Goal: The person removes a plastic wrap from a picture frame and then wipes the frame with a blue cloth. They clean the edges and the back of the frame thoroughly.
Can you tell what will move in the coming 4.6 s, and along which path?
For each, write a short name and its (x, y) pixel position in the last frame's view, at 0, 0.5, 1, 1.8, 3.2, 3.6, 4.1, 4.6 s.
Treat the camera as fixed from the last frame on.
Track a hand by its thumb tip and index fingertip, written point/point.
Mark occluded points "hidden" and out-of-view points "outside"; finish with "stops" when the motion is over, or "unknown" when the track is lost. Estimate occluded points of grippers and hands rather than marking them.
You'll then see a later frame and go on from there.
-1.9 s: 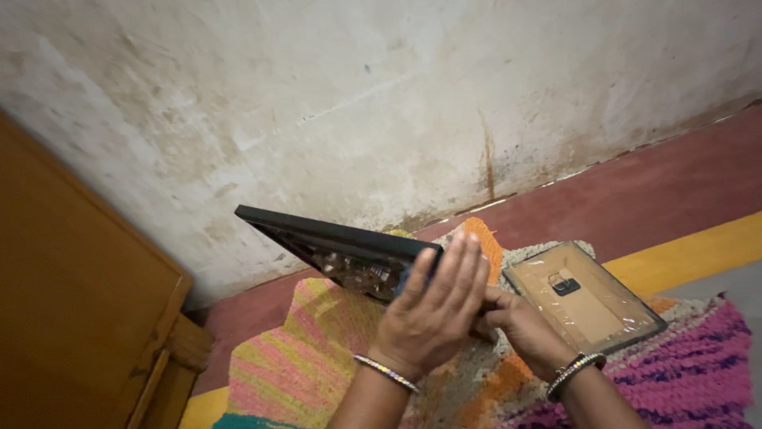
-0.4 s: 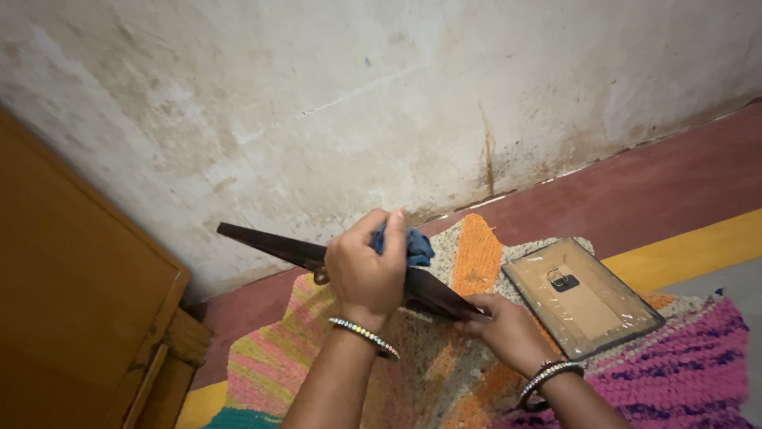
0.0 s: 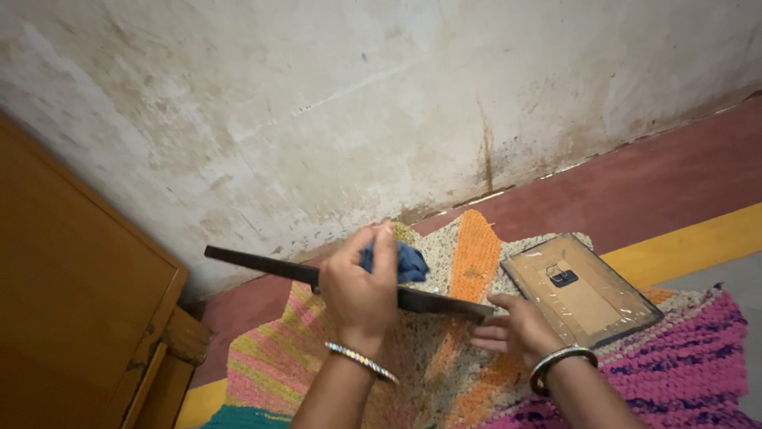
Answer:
black ornate picture frame: (351, 284) (367, 328) (371, 320) (396, 318) (403, 320) (405, 321) (402, 330) (401, 332)
blue cloth: (399, 263) (465, 331) (475, 289) (497, 327) (510, 309) (504, 277) (487, 226) (496, 249)
left hand: (388, 229)/(386, 243) (472, 303)/(455, 317) (479, 305)/(483, 279) (492, 340)/(498, 331) (502, 322)/(506, 306) (495, 287)/(502, 280) (488, 229)/(484, 224) (494, 253)/(496, 251)
right hand: (498, 296)/(491, 297) (465, 299)/(455, 290) (472, 299)/(457, 292) (522, 265)/(465, 276) (522, 280)/(479, 293) (517, 288)/(478, 303) (512, 295)/(491, 307) (487, 313)/(488, 315)

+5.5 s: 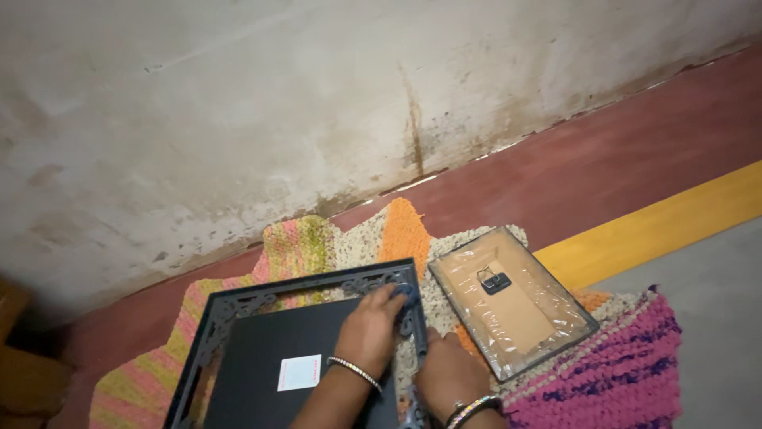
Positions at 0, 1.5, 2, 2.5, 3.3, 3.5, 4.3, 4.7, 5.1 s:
black ornate picture frame: (300, 375) (305, 371) (304, 377) (313, 399) (303, 404) (299, 399) stops
blue cloth: (404, 293) (379, 262) (392, 270) (375, 291) (349, 323) (348, 325) (342, 332) (369, 286) (367, 285)
left hand: (389, 324)/(400, 296) (366, 262)/(369, 257) (397, 275)/(389, 268) (379, 268)/(366, 260) (383, 277)/(387, 272) (408, 294)/(409, 289) (377, 277)/(379, 275) (356, 280)/(357, 276) (355, 281)/(356, 278)
right hand: (429, 369)/(431, 336) (423, 378)/(431, 316) (395, 355)/(413, 299) (391, 358)/(400, 305) (397, 357)/(415, 323) (389, 348)/(411, 302) (389, 348)/(404, 304) (383, 348)/(407, 305) (382, 349)/(406, 305)

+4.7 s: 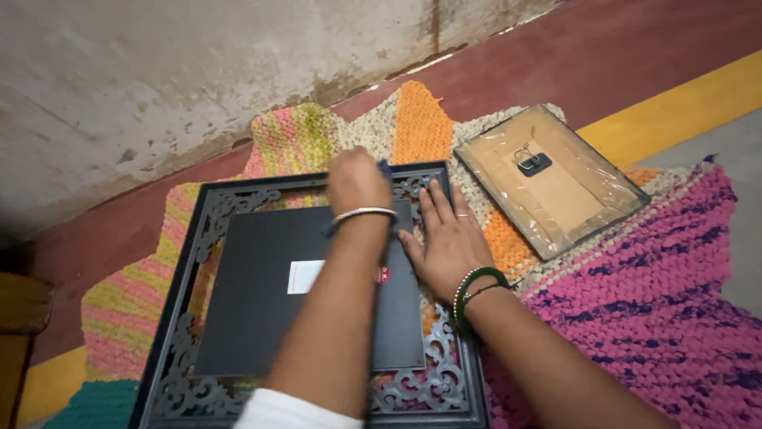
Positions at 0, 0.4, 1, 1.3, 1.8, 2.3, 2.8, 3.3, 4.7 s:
black ornate picture frame: (312, 286) (310, 290) (312, 289) (312, 289) (323, 289) (320, 288) (316, 290) (323, 286) (356, 321)
blue cloth: (381, 174) (378, 174) (371, 183) (339, 183) (328, 180) (326, 191) (336, 198) (289, 194) hidden
left hand: (366, 168)/(367, 164) (364, 169)/(365, 167) (349, 169)/(349, 164) (329, 172)/(317, 169) (326, 162)/(314, 152) (314, 177)/(314, 175) (309, 174)/(314, 174) (288, 185)/(279, 177) (236, 232)/(232, 226)
right hand: (403, 235)/(427, 190) (402, 235)/(427, 189) (399, 236)/(425, 188) (399, 234)/(423, 187) (402, 236)/(424, 186) (400, 236)/(423, 191) (400, 235)/(424, 189) (404, 231)/(427, 187) (386, 255)/(383, 220)

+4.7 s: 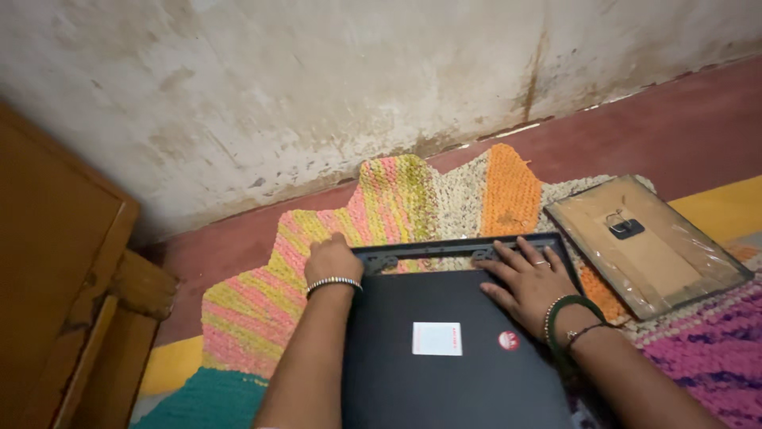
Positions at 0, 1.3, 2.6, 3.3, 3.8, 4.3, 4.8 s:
black ornate picture frame: (446, 348) (458, 358) (457, 356) (470, 339) (462, 341) (452, 348) (448, 339)
blue cloth: hidden (355, 260) (360, 298) (347, 335) (347, 354) (333, 330) (324, 377)
left hand: (346, 251)/(341, 246) (348, 258)/(350, 254) (350, 291)/(339, 279) (331, 339)/(330, 309) (325, 330)/(325, 326) (314, 323)/(317, 311) (305, 363)/(308, 345)
right hand: (485, 291)/(481, 260) (469, 309)/(473, 267) (472, 304)/(481, 263) (456, 333)/(450, 293) (443, 355)/(443, 306) outside/(385, 385) (408, 425)/(393, 351)

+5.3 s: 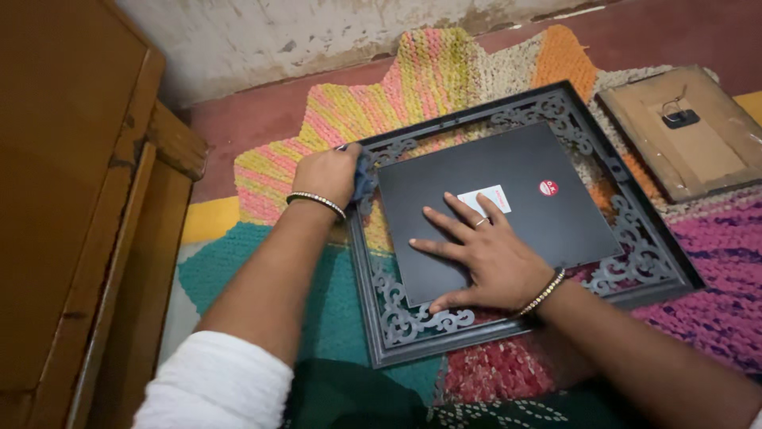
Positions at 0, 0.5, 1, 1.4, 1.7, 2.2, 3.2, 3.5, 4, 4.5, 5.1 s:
blue cloth: (362, 179) (354, 206) (369, 243) (366, 225) (368, 208) (345, 172) (355, 232) (356, 194) (359, 239) (365, 260) (325, 217)
left hand: (348, 163)/(349, 158) (334, 197)/(333, 187) (356, 249)/(367, 233) (352, 211)/(357, 202) (360, 217)/(366, 191) (345, 194)/(351, 177) (348, 222)/(353, 205) (339, 188)/(345, 169) (351, 250)/(356, 223) (353, 250)/(362, 235) (321, 218)/(309, 196)
right hand: (433, 315)/(414, 242) (431, 321)/(410, 246) (429, 318)/(412, 243) (425, 312)/(410, 242) (417, 301)/(413, 231) (421, 303)/(411, 233) (426, 309)/(413, 245) (424, 309)/(410, 243) (426, 310)/(410, 244) (421, 302)/(408, 237) (426, 307)/(409, 240)

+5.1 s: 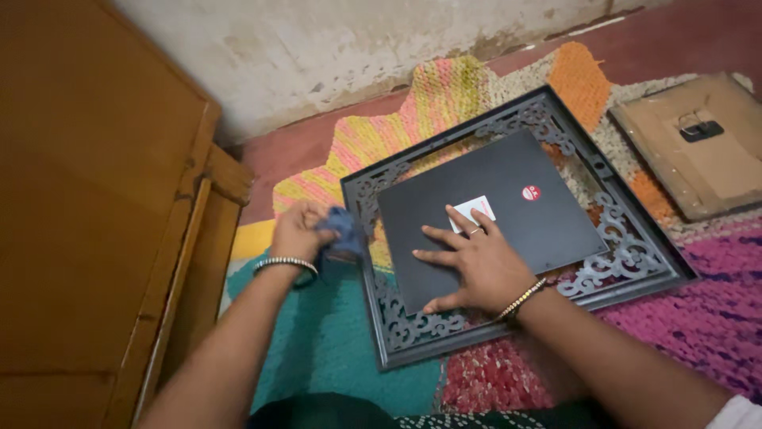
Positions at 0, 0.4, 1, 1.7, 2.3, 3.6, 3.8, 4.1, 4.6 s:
black ornate picture frame: (486, 218) (481, 220) (485, 220) (481, 219) (483, 222) (483, 223) (478, 226) (481, 230) (470, 225)
blue cloth: (342, 234) (362, 214) (367, 234) (366, 245) (366, 243) (369, 251) (372, 281) (352, 257) (396, 260)
left hand: (338, 234)/(327, 215) (352, 220)/(351, 211) (359, 235)/(367, 226) (363, 244)/(365, 242) (358, 243)/(364, 236) (357, 261)/(369, 252) (361, 292)/(368, 277) (356, 254)/(353, 243) (400, 264)/(403, 238)
right hand: (430, 317)/(415, 253) (425, 319)/(411, 255) (423, 315)/(411, 251) (427, 320)/(411, 256) (424, 321)/(412, 257) (424, 320)/(410, 255) (425, 323)/(410, 255) (427, 317)/(416, 249) (414, 260)/(405, 250)

